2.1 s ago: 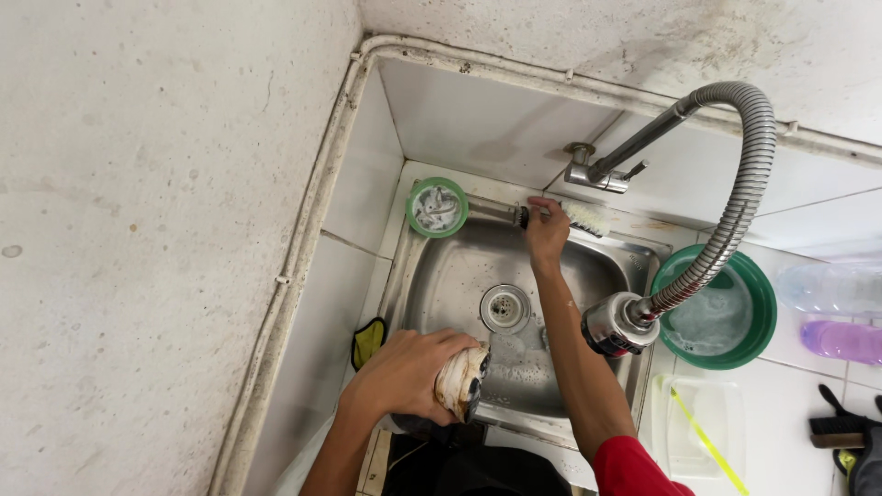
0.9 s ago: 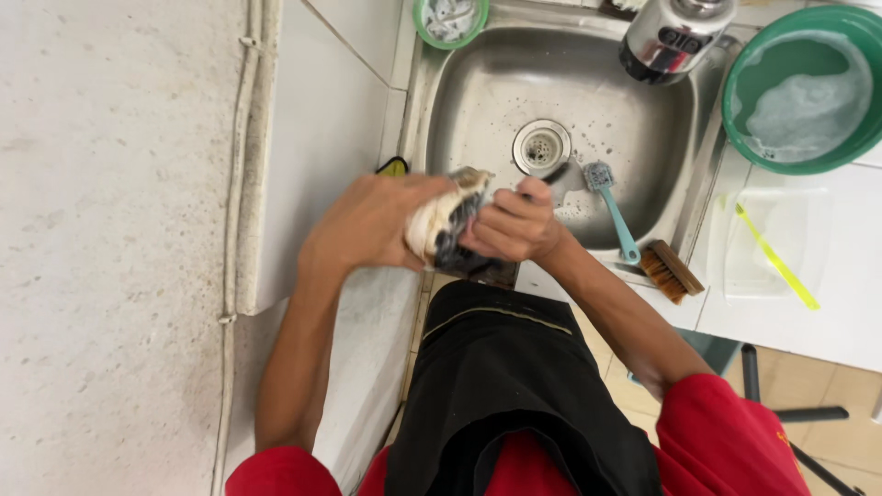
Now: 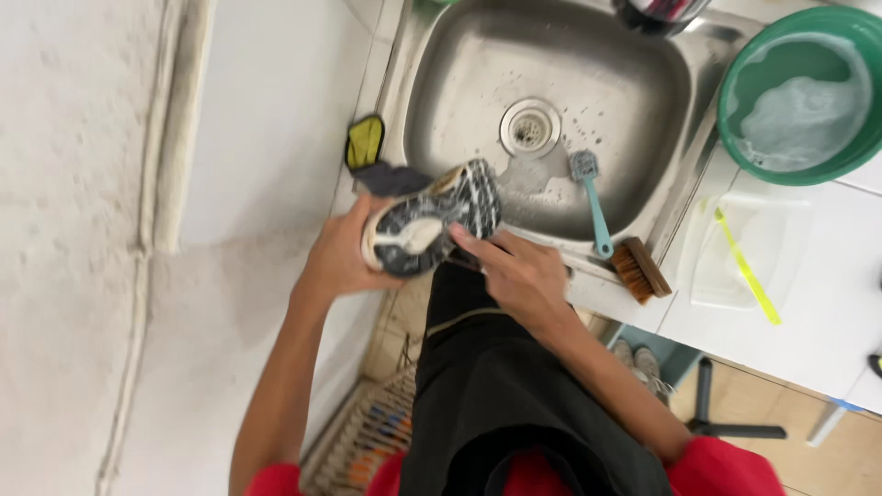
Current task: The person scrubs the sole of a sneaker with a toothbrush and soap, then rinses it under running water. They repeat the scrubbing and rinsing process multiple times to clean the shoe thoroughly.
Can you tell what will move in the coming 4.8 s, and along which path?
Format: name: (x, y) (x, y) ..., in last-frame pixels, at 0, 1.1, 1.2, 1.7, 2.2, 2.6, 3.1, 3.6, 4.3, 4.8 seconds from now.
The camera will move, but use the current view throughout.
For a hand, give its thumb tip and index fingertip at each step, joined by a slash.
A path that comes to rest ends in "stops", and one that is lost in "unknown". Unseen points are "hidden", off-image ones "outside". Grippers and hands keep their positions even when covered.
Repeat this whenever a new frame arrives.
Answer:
sneaker with black sole: (433, 220) (469, 235) (470, 236) (466, 268) (470, 282) (472, 272) (478, 274) (487, 270) stops
black toothbrush: (475, 251) (486, 268) (487, 270) (533, 260) (517, 305) (511, 283) (521, 283) (529, 283) (543, 275) (528, 277)
left hand: (412, 280)/(393, 206) (462, 299)/(454, 215) (465, 304)/(453, 222) (454, 335)/(441, 252) (452, 348)/(444, 269) (451, 339)/(445, 256) (454, 346)/(445, 262) (465, 339)/(454, 262) (456, 324)/(453, 247) (459, 328)/(462, 264)
right hand: (488, 248)/(461, 244) (488, 256)/(465, 248) (494, 281)/(489, 277) (519, 258)/(505, 237) (509, 337)/(468, 328) (508, 287)/(470, 286) (496, 298)/(470, 288) (520, 289)/(506, 270) (523, 275)/(517, 258) (516, 281)/(513, 265)

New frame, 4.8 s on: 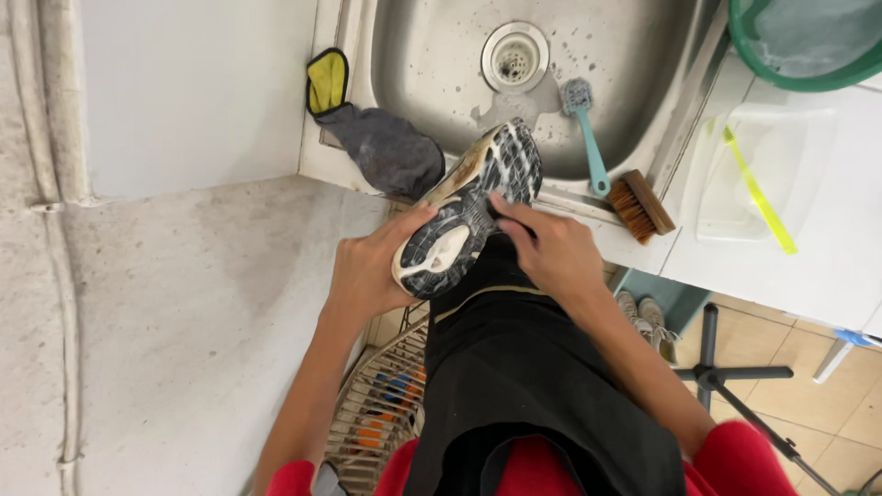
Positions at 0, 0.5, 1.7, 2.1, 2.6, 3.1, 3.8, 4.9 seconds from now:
black toothbrush: (515, 222) (542, 183) hidden (606, 227) (660, 201) (601, 149) (629, 161) (650, 133)
left hand: (442, 282)/(439, 210) (430, 274)/(444, 218) (427, 273)/(433, 216) (434, 275)/(439, 227) (426, 279)/(434, 233) (427, 278)/(428, 240) (423, 281)/(425, 247) (417, 288)/(418, 255)
right hand: (502, 226)/(498, 210) (512, 186)/(504, 171) (521, 219)/(512, 199) (537, 231)/(537, 216) (543, 198)/(539, 182) (533, 140)/(521, 121) (548, 150)/(538, 133) (554, 147)/(545, 132)

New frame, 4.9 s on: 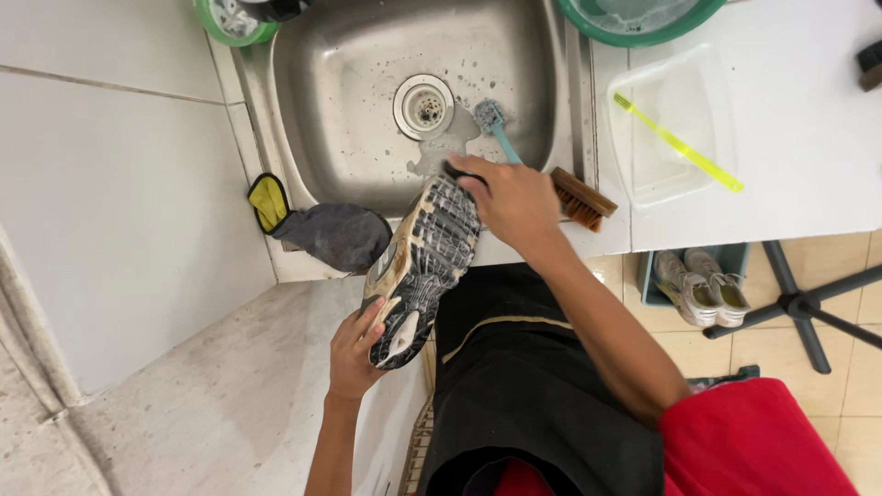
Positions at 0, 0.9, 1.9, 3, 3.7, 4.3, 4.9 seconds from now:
sneaker with black sole: (420, 269) (422, 272) (257, 207) (320, 118) (318, 123) (304, 129) (266, 123)
black toothbrush: (471, 178) (493, 182) (421, 143) stops
left hand: (407, 346)/(389, 320) (400, 340)/(399, 343) (257, 257)/(258, 134) (329, 142)/(340, 51) (310, 143)/(339, 58) (274, 150)/(310, 57) (227, 152)/(258, 39)
right hand: (464, 179)/(455, 166) (486, 189)/(482, 176) (398, 48)/(383, 27) (330, 53)/(324, 78) (304, 38)/(340, 94) (332, 80)/(309, 103) (334, 67)/(304, 81)

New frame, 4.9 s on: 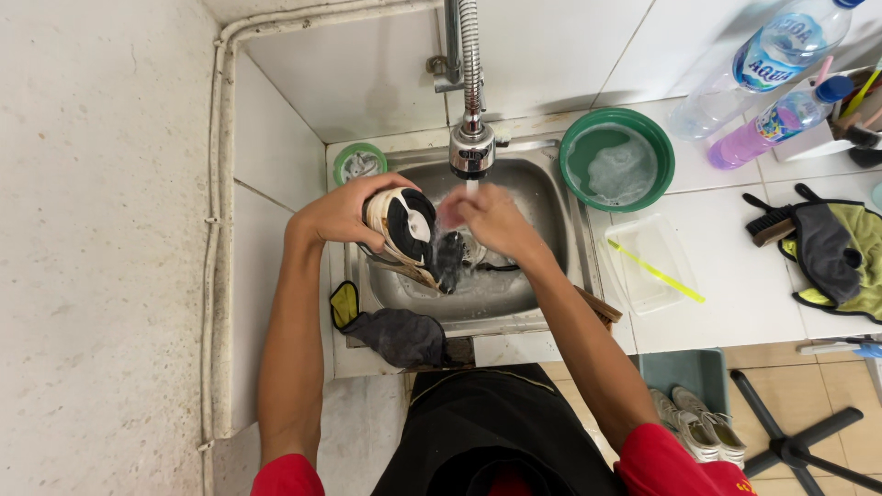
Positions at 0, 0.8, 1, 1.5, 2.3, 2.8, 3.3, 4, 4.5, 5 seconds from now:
sneaker with black sole: (411, 237) (400, 246) (402, 248) (400, 270) (396, 343) (395, 366) (395, 365) (396, 371) (398, 369) (398, 364)
left hand: (383, 251)/(419, 192) (367, 269)/(393, 198) (372, 276)/(390, 204) (390, 305)/(386, 235) (376, 395)/(358, 329) (382, 418)/(353, 361) (385, 420)/(354, 365) (391, 430)/(361, 371) (387, 431)/(360, 364) (405, 425)/(384, 355)
right hand: (457, 210)/(433, 217) (454, 241)/(451, 244) (452, 221)/(439, 243) (455, 218)/(444, 243) (463, 299)/(460, 288) (445, 360)/(446, 340) (442, 369)/(445, 347) (443, 362)/(449, 362) (471, 275)/(477, 268) (450, 206)/(467, 234)

